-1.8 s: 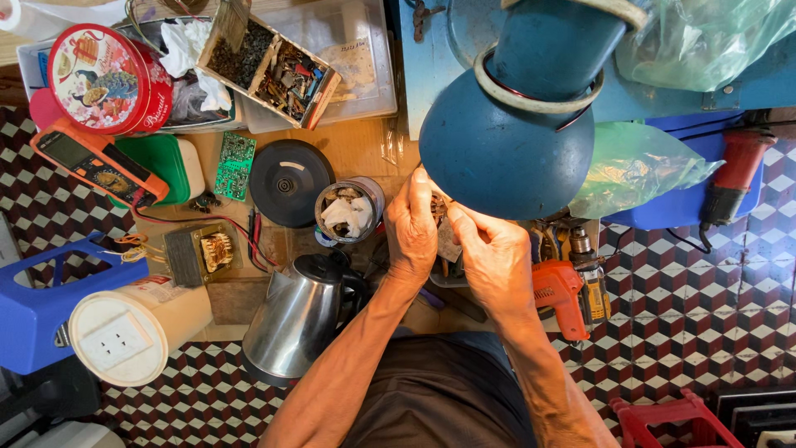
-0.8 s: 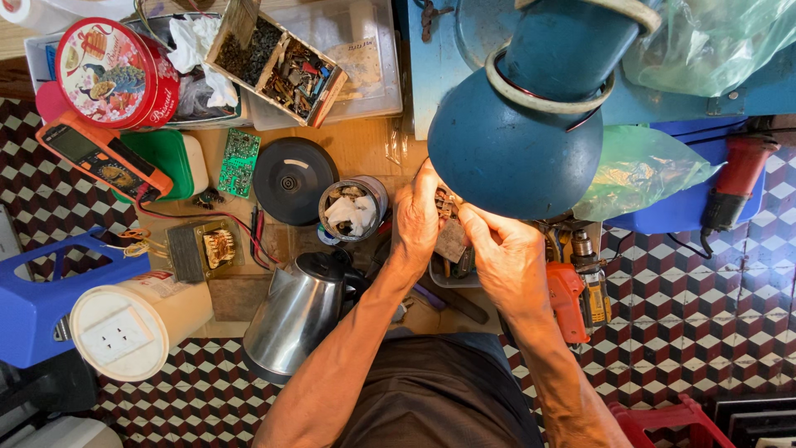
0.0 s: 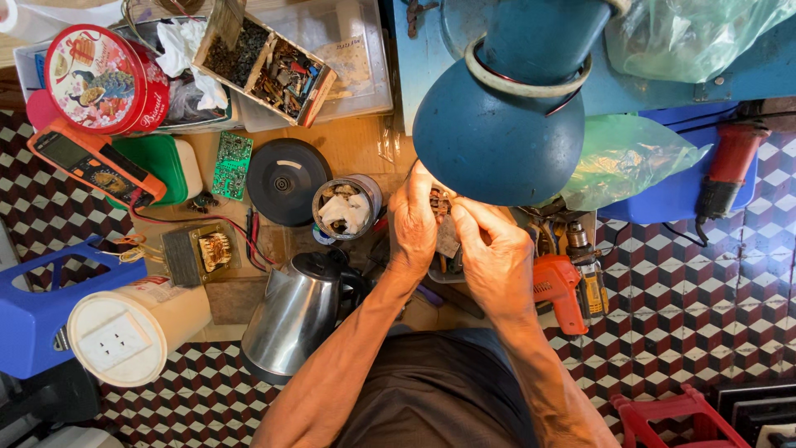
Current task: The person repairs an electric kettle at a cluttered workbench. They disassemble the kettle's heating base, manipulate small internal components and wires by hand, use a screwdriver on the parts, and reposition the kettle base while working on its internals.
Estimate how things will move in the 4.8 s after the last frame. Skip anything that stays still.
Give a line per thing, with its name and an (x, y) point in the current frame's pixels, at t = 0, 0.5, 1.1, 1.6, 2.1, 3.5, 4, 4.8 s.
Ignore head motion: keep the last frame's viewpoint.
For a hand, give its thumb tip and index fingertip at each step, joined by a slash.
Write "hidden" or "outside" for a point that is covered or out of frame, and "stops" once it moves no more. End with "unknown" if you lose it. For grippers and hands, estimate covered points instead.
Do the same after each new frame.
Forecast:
small round black kettle connector: (440, 200) (440, 203) (441, 200) (452, 197) (448, 197) (457, 210) (461, 211) (464, 218)
thin flat metal file: hidden hidden (521, 245) (537, 248) (555, 228) (548, 236) (547, 241) (555, 229)
left hand: (418, 167)/(446, 185) (423, 169)/(447, 192) (422, 168)/(448, 191) (433, 190)/(461, 170) (440, 192)/(455, 169) (447, 205)/(467, 186) (456, 207)/(472, 186) (459, 214)/(469, 196)
right hand: (460, 210)/(456, 196) (459, 215)/(456, 201) (526, 220)/(521, 189) (555, 231)/(541, 205) (541, 215)/(516, 194) (494, 223)/(506, 212) (499, 225)/(515, 220) (510, 211)/(518, 208)

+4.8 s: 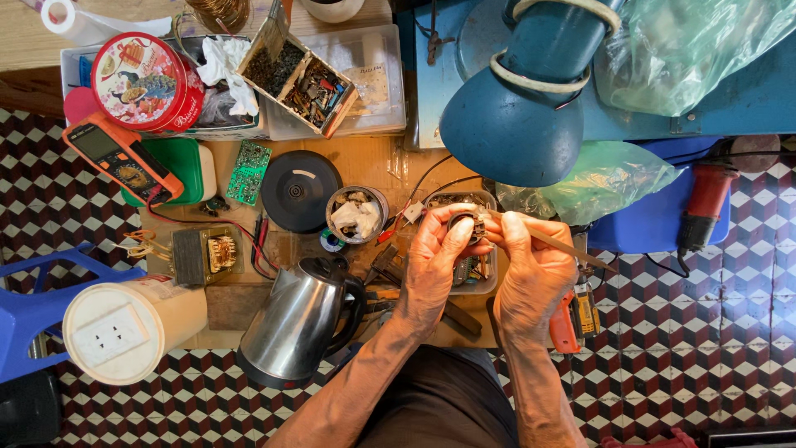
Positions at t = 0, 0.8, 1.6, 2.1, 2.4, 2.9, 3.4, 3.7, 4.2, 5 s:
stainless steel electric kettle: (295, 324) (295, 324) (295, 324) (295, 324) (295, 324) (295, 324) (295, 324) (295, 324) (276, 300) (230, 220)
small round black kettle connector: (469, 228) (464, 222) (465, 222) (365, 240) (335, 256) (341, 272) (206, 378) (216, 371) (231, 360) (290, 321)
thin flat metal file: (550, 241) (543, 248) (550, 240) (509, 245) (507, 253) stops
left hand: (465, 223)/(474, 209) (460, 215)/(475, 199) (460, 215)/(469, 200) (371, 235)/(371, 222) (324, 250)/(336, 237) (321, 270)/(338, 253) (180, 374)/(200, 358) (228, 352)/(241, 340) (222, 319)/(242, 330) (276, 304)/(302, 292)
right hand: (510, 222)/(518, 219) (500, 231)/(508, 223) (509, 229)/(514, 225) (476, 263)/(489, 263) (431, 297)/(436, 294) (425, 296)/(434, 298) (349, 299)/(354, 286) (331, 296)/(342, 299) (325, 286)/(345, 271) (432, 302)/(440, 295)

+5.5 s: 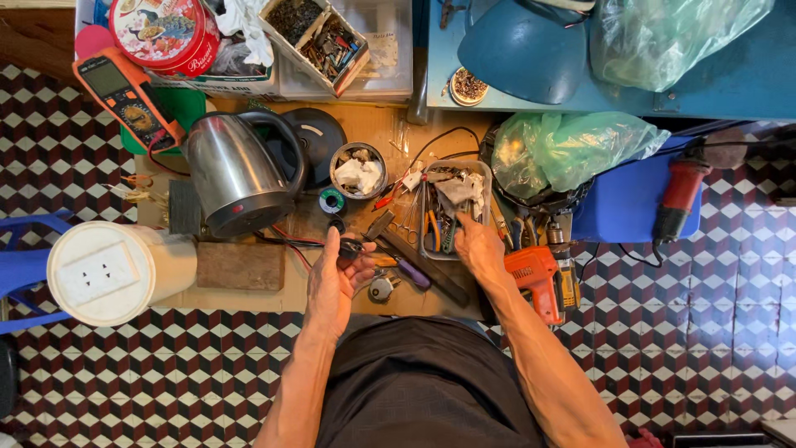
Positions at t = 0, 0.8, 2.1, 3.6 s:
small round black kettle connector: (350, 249) (368, 216) (439, 147) (427, 163)
small blue-handled screwdriver: hidden hidden (495, 192) (437, 190)
left hand: (330, 232)/(355, 237) (347, 207)/(371, 197) (426, 134)/(436, 144) (413, 158)/(427, 158)
right hand: (450, 218)/(451, 201) (420, 208)/(431, 231) (485, 185)/(489, 174) (446, 196)/(432, 199)

